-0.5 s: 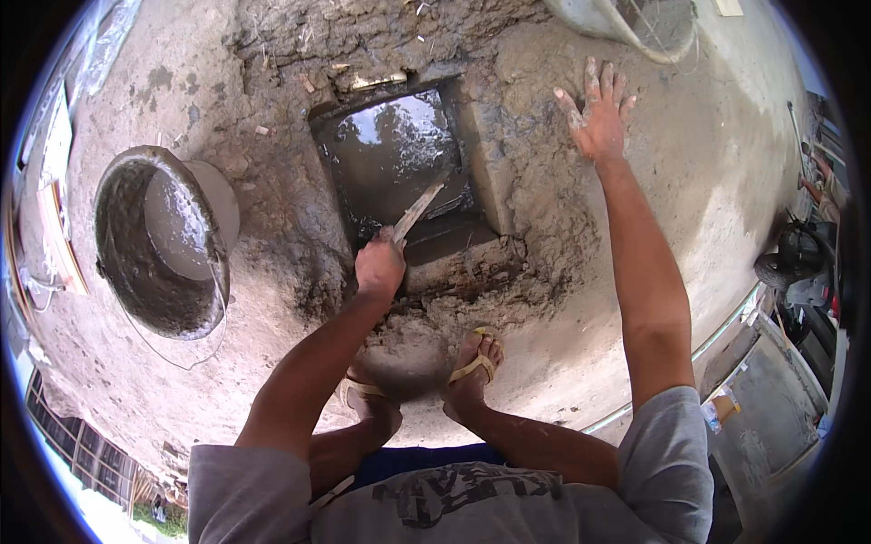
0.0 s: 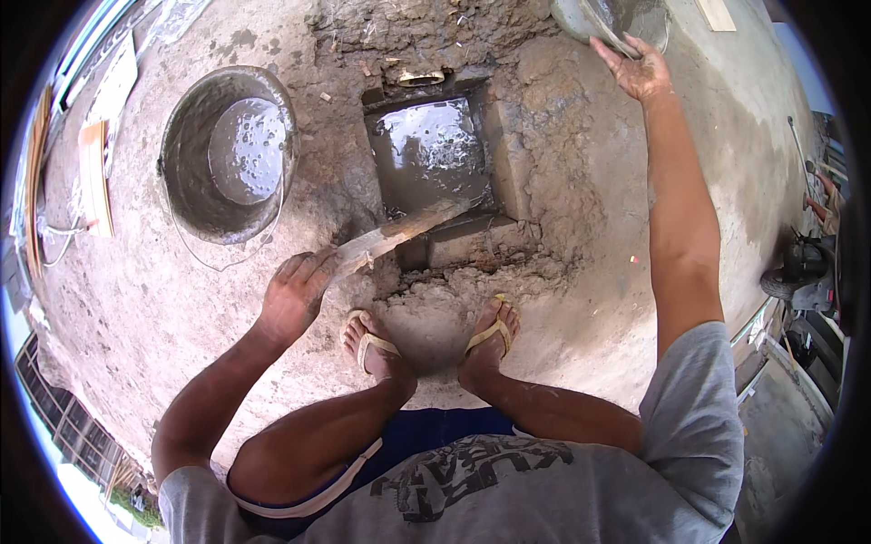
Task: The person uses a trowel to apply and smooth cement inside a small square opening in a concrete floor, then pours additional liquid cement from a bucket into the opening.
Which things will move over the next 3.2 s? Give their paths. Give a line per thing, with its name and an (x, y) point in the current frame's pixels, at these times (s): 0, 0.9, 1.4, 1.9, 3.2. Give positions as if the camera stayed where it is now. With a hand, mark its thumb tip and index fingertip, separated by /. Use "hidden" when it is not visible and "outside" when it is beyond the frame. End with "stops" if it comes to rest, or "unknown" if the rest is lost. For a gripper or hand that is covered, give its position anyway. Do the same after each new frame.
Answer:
flat wooden stick: (395, 235) (336, 343) (332, 322) (333, 320) (290, 301)
small pale gray bucket: (611, 20) (421, 135) (434, 136) (450, 181) (177, 162)
left hand: (320, 289)/(338, 258) (304, 410)/(293, 397) (293, 390)/(283, 378) (298, 391)/(289, 380) (276, 361)/(266, 354)
right hand: (627, 37)/(612, 47) (455, 151)/(419, 143) (465, 153)/(432, 138) (469, 191)/(448, 179) (222, 99)/(117, 97)

